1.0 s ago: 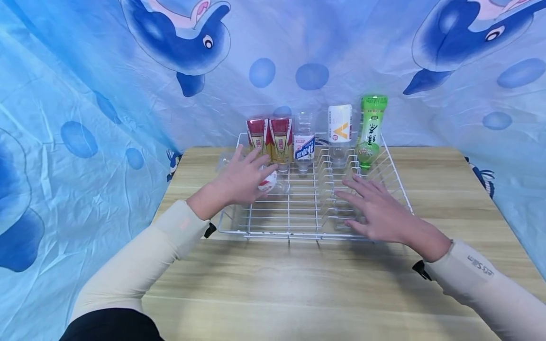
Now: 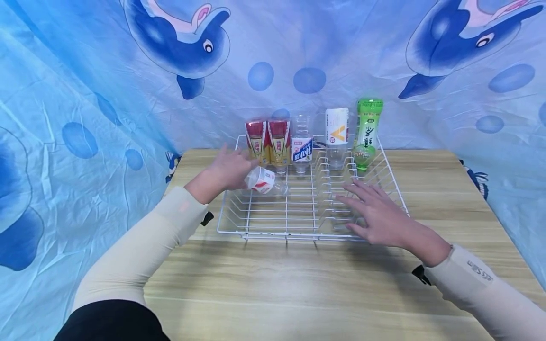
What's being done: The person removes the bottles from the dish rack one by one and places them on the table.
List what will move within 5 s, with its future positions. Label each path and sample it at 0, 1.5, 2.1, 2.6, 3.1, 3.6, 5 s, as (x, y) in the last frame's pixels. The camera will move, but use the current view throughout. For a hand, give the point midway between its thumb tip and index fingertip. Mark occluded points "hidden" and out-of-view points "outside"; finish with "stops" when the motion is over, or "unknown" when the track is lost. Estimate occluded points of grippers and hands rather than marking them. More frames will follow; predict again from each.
clear water bottle with red and white label: (258, 178) (254, 182) (260, 177) (262, 174) (259, 169) (266, 168) (269, 177)
left hand: (250, 175) (247, 170) (252, 165) (257, 167) (259, 165) (264, 165) (273, 169)
right hand: (337, 213) (336, 215) (336, 216) (334, 215) (332, 217) (333, 216) (327, 207)

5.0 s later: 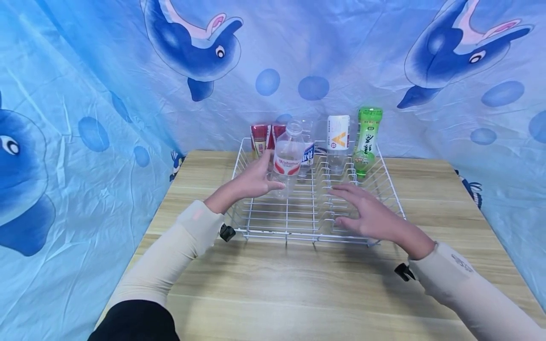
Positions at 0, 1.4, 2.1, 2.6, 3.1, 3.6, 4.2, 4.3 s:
clear water bottle with red and white label: (288, 161) (301, 173) (305, 175) (306, 178) (309, 176) (314, 173) (318, 175) (320, 174)
left hand: (277, 169) (292, 181) (296, 183) (297, 185) (296, 183) (286, 188) (271, 191) (267, 189)
right hand: (328, 206) (306, 189) (302, 190) (300, 191) (302, 190) (308, 188) (313, 187) (315, 186)

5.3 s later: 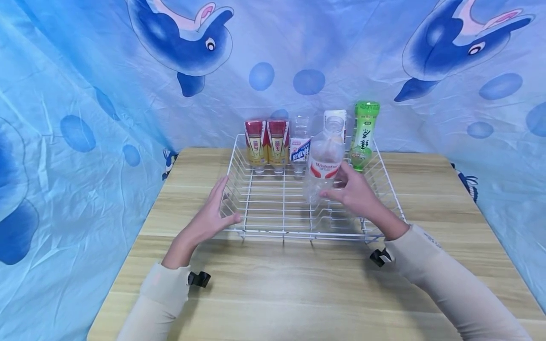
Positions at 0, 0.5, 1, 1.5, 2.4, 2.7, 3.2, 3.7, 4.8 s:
clear water bottle with red and white label: (325, 164) (331, 159) (348, 155) (379, 149) (409, 142) (419, 141) (424, 144) (423, 149) (418, 160)
right hand: (319, 179) (324, 175) (338, 172) (367, 167) (397, 157) (406, 156) (411, 157) (412, 161) (408, 170)

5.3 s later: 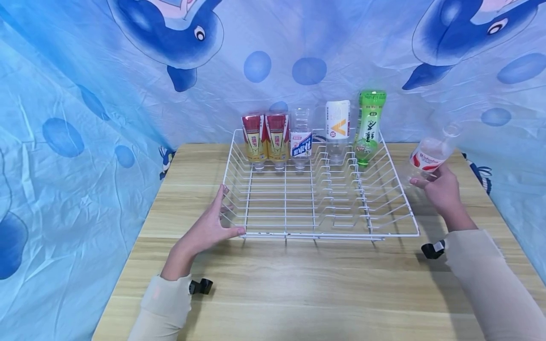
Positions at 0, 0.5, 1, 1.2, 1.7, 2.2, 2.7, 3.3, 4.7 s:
right hand: (417, 169) (416, 171) (414, 172) (413, 174) (411, 175) (413, 176) (412, 178) (433, 170) (433, 102)

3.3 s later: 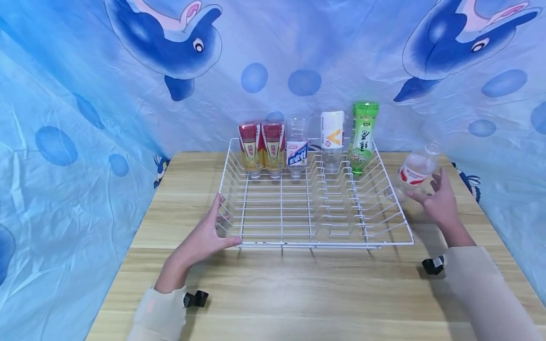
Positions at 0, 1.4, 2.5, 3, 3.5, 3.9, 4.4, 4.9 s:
right hand: (425, 178) (424, 113) (344, 121) (335, 135) (328, 140) stops

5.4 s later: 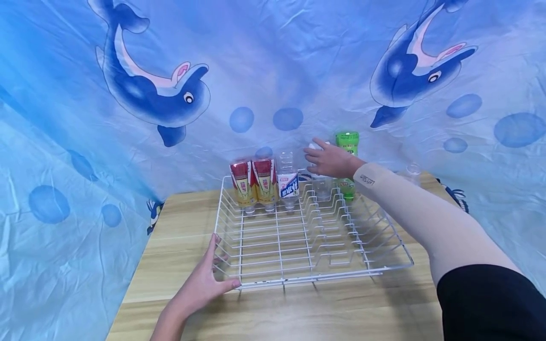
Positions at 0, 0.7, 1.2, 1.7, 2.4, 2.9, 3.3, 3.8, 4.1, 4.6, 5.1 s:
clear bottle with white and orange V label: (322, 170) (321, 169) (321, 167) (324, 161) (337, 155) (332, 155) (328, 163) (326, 163) (328, 165) (332, 167) (333, 171)
left hand: (221, 257) (220, 257) (220, 256) (221, 256) (220, 257) (219, 256) (219, 256) (220, 256) (220, 257) (221, 257) (240, 230)
right hand: (315, 168) (316, 168) (318, 161) (320, 156) (331, 147) (329, 146) (326, 157) (322, 162) (321, 165) (323, 168) (325, 172)

